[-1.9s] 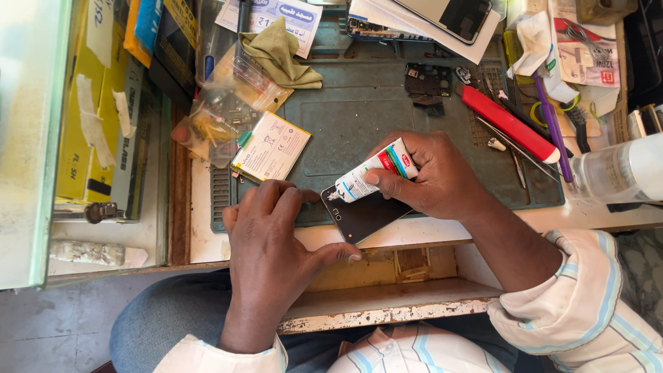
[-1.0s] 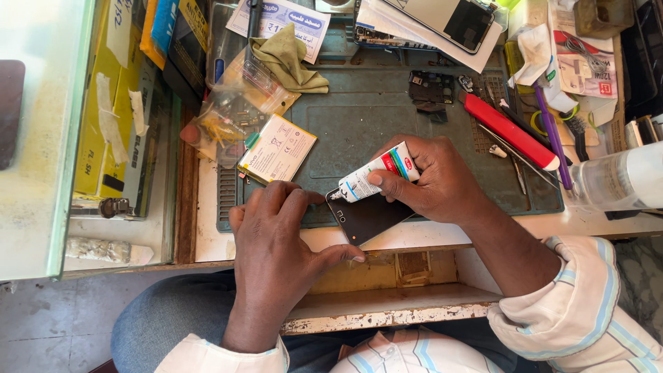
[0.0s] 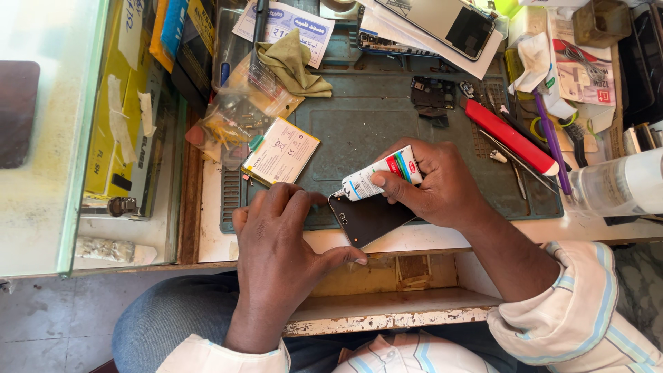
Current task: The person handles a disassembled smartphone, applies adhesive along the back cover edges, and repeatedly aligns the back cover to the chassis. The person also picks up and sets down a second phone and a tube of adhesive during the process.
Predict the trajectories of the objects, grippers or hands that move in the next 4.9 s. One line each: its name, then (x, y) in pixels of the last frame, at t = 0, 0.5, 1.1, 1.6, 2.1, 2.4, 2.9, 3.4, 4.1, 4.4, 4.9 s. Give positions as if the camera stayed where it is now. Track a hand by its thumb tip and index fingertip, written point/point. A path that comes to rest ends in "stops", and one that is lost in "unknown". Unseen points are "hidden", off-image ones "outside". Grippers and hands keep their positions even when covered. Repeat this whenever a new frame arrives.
white adhesive tube: (380, 174) (381, 184) (386, 192) (382, 192) (385, 191) (386, 190) (382, 192) (384, 192) (392, 187) (393, 187) (400, 185)
right hand: (377, 179)/(381, 175) (378, 190)/(382, 179) (384, 196)/(390, 188) (379, 196)/(387, 186) (382, 194)/(389, 186) (385, 192)/(391, 184) (379, 197)/(385, 187) (382, 195)/(388, 184) (389, 190)/(395, 182) (391, 189)/(398, 183) (397, 186)/(404, 181)

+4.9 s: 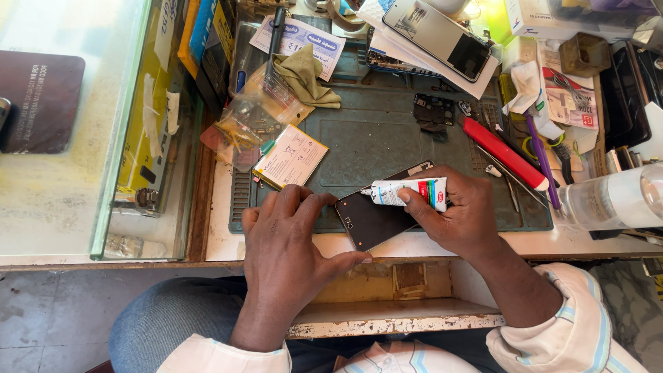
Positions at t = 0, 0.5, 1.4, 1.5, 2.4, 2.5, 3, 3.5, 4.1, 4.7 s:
white adhesive tube: (406, 194) (411, 192) (422, 189) (422, 189) (434, 184) (436, 183) (441, 180) (448, 177) (454, 174) (458, 174)
right hand: (403, 195)/(410, 190) (409, 192)/(412, 186) (420, 189)/(424, 187) (421, 189)/(424, 187) (432, 183)/(435, 181) (434, 183)/(437, 179) (439, 179)/(443, 178) (446, 176)/(449, 175) (454, 171)/(454, 173) (460, 169)/(462, 170)

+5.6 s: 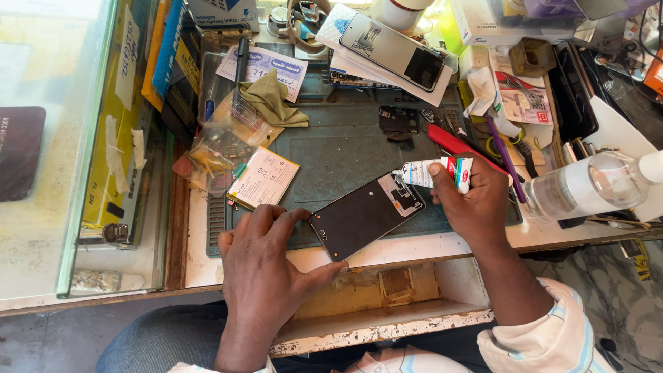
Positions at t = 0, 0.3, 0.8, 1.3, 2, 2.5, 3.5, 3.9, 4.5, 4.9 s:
white adhesive tube: (434, 173) (439, 172) (443, 171) (457, 171) (416, 168) (415, 169) (419, 179) (422, 185) (428, 191) (434, 196)
black disassembled smartphone: (367, 217) (367, 216) (366, 214) (364, 218) (353, 218) (355, 217) (356, 224) stops
left hand: (341, 274)/(303, 212) (341, 274)/(304, 211) (340, 274)/(303, 212) (351, 272)/(308, 217) (363, 269)/(304, 212) (361, 269)/(306, 212) (371, 275)/(317, 213) (371, 274)/(316, 217) (369, 276)/(314, 216) (370, 277)/(314, 221)
right hand: (435, 168)/(437, 170) (439, 166)/(440, 161) (440, 164)/(443, 162) (461, 169)/(457, 169) (416, 168)/(419, 162) (415, 168)/(419, 163) (416, 179)/(422, 175) (418, 185)/(422, 182) (425, 191)/(430, 187) (432, 196)/(435, 191)

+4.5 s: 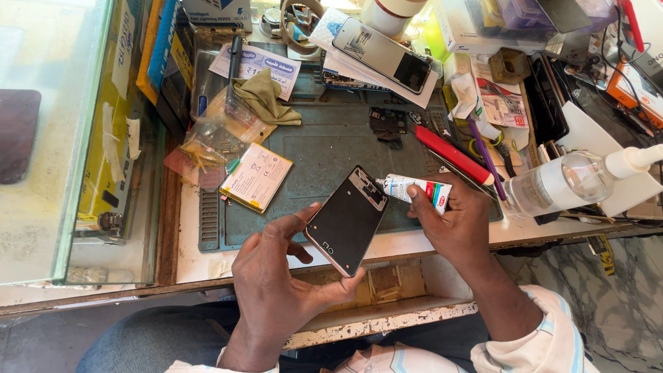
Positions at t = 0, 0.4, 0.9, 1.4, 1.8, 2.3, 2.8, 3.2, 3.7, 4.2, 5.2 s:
white adhesive tube: (414, 191) (420, 196) (426, 199) (431, 203) (432, 204) (430, 206) (429, 211) (428, 215) (427, 220) (425, 229) (373, 235)
black disassembled smartphone: (347, 221) (346, 220) (348, 220) (352, 221) (355, 224) (358, 226) (361, 227) (360, 228) (359, 227) (355, 226) (350, 206)
left hand: (361, 271)/(308, 213) (362, 272)/(307, 218) (362, 271)/(309, 213) (367, 282)/(316, 211) (369, 285)/(321, 214) (368, 282)/(325, 235) (366, 285)/(334, 246) (367, 291)/(333, 247) (365, 291)/(331, 245) (361, 286)/(328, 244) (331, 263)/(295, 203)
right hand: (411, 191)/(415, 187) (418, 195)/(420, 190) (423, 199)/(427, 197) (428, 202)/(433, 204) (429, 204)/(433, 204) (428, 205)/(432, 203) (426, 209)/(428, 212) (426, 214)/(429, 218) (424, 219)/(429, 223) (423, 227)/(426, 229) (377, 241)/(376, 228)

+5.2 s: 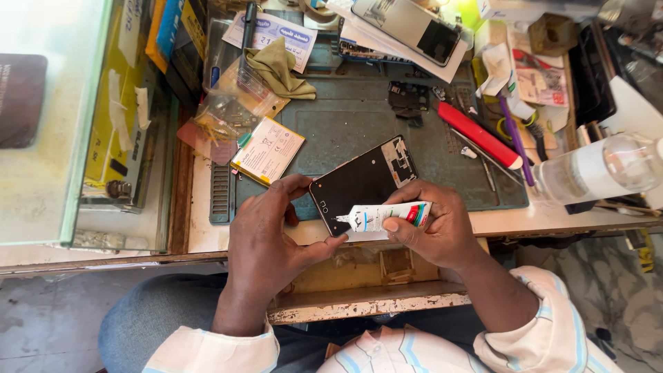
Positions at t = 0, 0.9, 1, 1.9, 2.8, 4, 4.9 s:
white adhesive tube: (386, 218) (382, 221) (382, 221) (383, 222) (386, 227) (441, 192) (462, 180)
black disassembled smartphone: (364, 186) (367, 183) (367, 183) (366, 184) (366, 184) (370, 179) (376, 168)
left hand: (340, 243)/(306, 179) (344, 241)/(309, 180) (343, 242)/(308, 180) (345, 241)/(308, 180) (344, 245)/(309, 182) (340, 229)/(310, 175) (333, 212)/(324, 146)
right hand: (390, 224)/(390, 211) (383, 227)/(384, 217) (384, 227)/(384, 218) (386, 227)/(385, 219) (388, 232)/(387, 225) (450, 195)/(445, 186) (477, 183)/(467, 173)

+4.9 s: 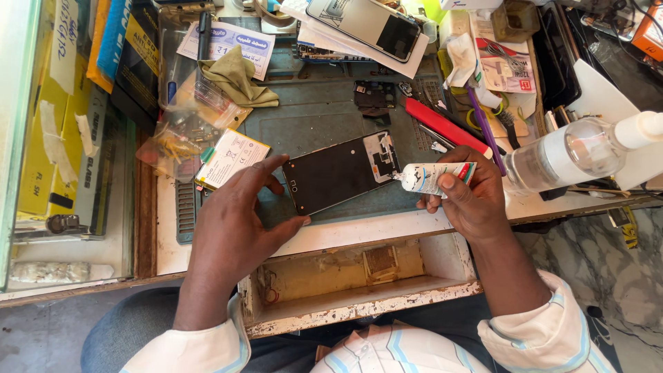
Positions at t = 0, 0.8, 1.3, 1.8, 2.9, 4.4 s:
white adhesive tube: (435, 177) (363, 214) (356, 214) (355, 214) (360, 213) (376, 209)
right hand: (449, 179)/(441, 168) (363, 222)/(363, 207) (356, 221)/(356, 209) (356, 220)/(355, 210) (359, 219)/(358, 210) (375, 215)/(376, 206)

